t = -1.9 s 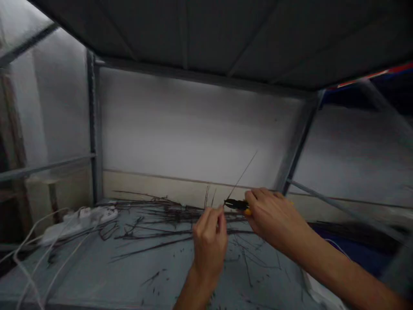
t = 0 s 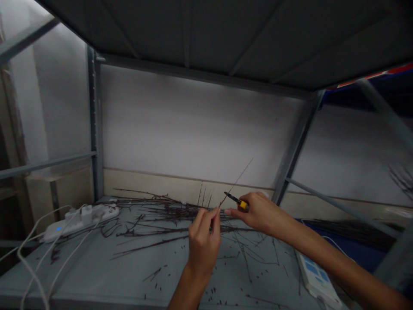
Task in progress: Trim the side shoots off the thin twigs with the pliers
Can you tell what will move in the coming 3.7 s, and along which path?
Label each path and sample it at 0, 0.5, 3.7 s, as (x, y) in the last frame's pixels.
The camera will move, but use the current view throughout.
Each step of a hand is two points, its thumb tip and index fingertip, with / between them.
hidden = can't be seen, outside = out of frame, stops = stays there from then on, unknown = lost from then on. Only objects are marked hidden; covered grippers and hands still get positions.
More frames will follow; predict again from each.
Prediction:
yellow-handled cutting pliers: (243, 205) (246, 202) (218, 218)
thin branching twig: (212, 217) (211, 216) (203, 213)
left hand: (217, 215)/(221, 212) (217, 217)/(222, 213) (173, 187)/(175, 178)
right hand: (227, 208)/(242, 216) (229, 203)/(245, 212) (202, 217)/(204, 216)

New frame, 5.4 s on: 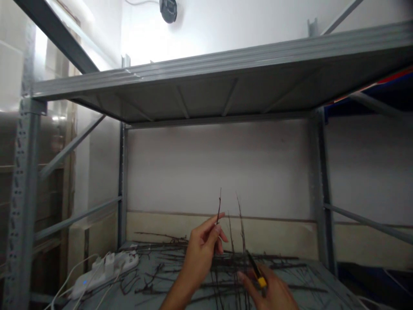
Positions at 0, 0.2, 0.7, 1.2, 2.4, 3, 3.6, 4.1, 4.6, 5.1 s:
yellow-handled cutting pliers: (261, 281) (278, 260) (270, 236) (272, 238) (234, 250) (236, 252) (245, 259) (256, 240) (252, 239) (249, 238)
thin branching twig: (226, 263) (224, 269) (226, 287) (228, 291) (203, 295) (203, 262) (216, 265) (224, 282) (220, 291) (214, 295)
left hand: (221, 224)/(224, 213) (232, 235)/(235, 223) (239, 244)/(243, 230) (239, 246)/(244, 233) (174, 230)/(177, 217) (168, 206)/(149, 189) (217, 223)/(222, 225) (234, 241)/(239, 240) (234, 245)/(239, 238) (232, 250)/(237, 243)
right hand: (243, 266)/(248, 267) (257, 247)/(265, 256) (263, 231)/(265, 233) (265, 232)/(270, 235) (218, 251)/(234, 266) (211, 249)/(219, 255) (223, 253)/(225, 255) (237, 236)/(237, 243) (246, 238)/(246, 239) (239, 233)/(246, 240)

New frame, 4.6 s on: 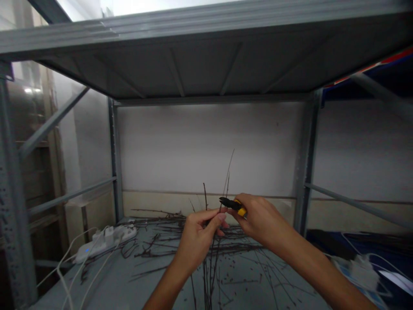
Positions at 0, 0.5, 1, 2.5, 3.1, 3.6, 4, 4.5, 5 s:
yellow-handled cutting pliers: (241, 210) (238, 210) (235, 199) (231, 220) (242, 223) (240, 228) (233, 227) (229, 230) (238, 197)
thin branching twig: (210, 250) (205, 253) (203, 244) (216, 276) (222, 261) (215, 240) (210, 232) stops
left hand: (225, 214)/(229, 209) (222, 218)/(227, 213) (205, 210)/(213, 210) (194, 208)/(195, 201) (195, 201)/(191, 188) (209, 200)/(211, 199) (213, 197)/(213, 201) (216, 204)/(199, 211) (214, 205)/(200, 216)
right hand: (236, 209)/(235, 210) (229, 206)/(235, 211) (216, 195)/(220, 206) (217, 228)/(225, 224) (239, 198)/(231, 211) (222, 211)/(217, 219) (214, 215)/(211, 220) (211, 220)/(208, 223) (219, 197)/(218, 191)

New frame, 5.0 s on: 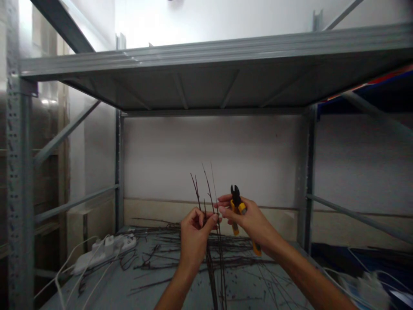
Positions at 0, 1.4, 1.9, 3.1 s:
yellow-handled cutting pliers: (240, 208) (233, 212) (229, 212) (215, 188)
thin branching twig: (213, 241) (195, 248) (192, 249) (184, 236)
left hand: (217, 215)/(203, 226) (207, 217)/(190, 231) (204, 218)/(188, 233) (194, 223)/(184, 240)
right hand: (221, 207)/(221, 202) (224, 212)/(231, 217) (218, 211)/(226, 219) (207, 192)/(216, 195)

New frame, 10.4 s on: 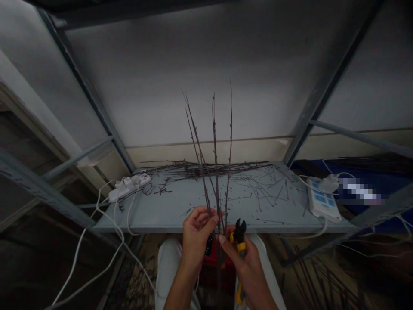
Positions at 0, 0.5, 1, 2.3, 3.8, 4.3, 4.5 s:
yellow-handled cutting pliers: (240, 247) (231, 234) (231, 236) (238, 240) (284, 255) (263, 212) (258, 208)
thin branching twig: (217, 209) (213, 205) (216, 211) (223, 212) (226, 203) (232, 205) (233, 201)
left hand: (219, 217)/(215, 214) (216, 214)/(213, 209) (216, 214)/(214, 212) (217, 213)/(217, 215) (231, 209)/(224, 208) (240, 212)/(234, 210) (241, 214)/(234, 211)
right hand: (222, 236)/(224, 232) (220, 220)/(220, 216) (224, 220)/(226, 220) (232, 226)/(236, 221) (271, 248)/(271, 243) (265, 217)/(257, 206) (259, 214)/(250, 203)

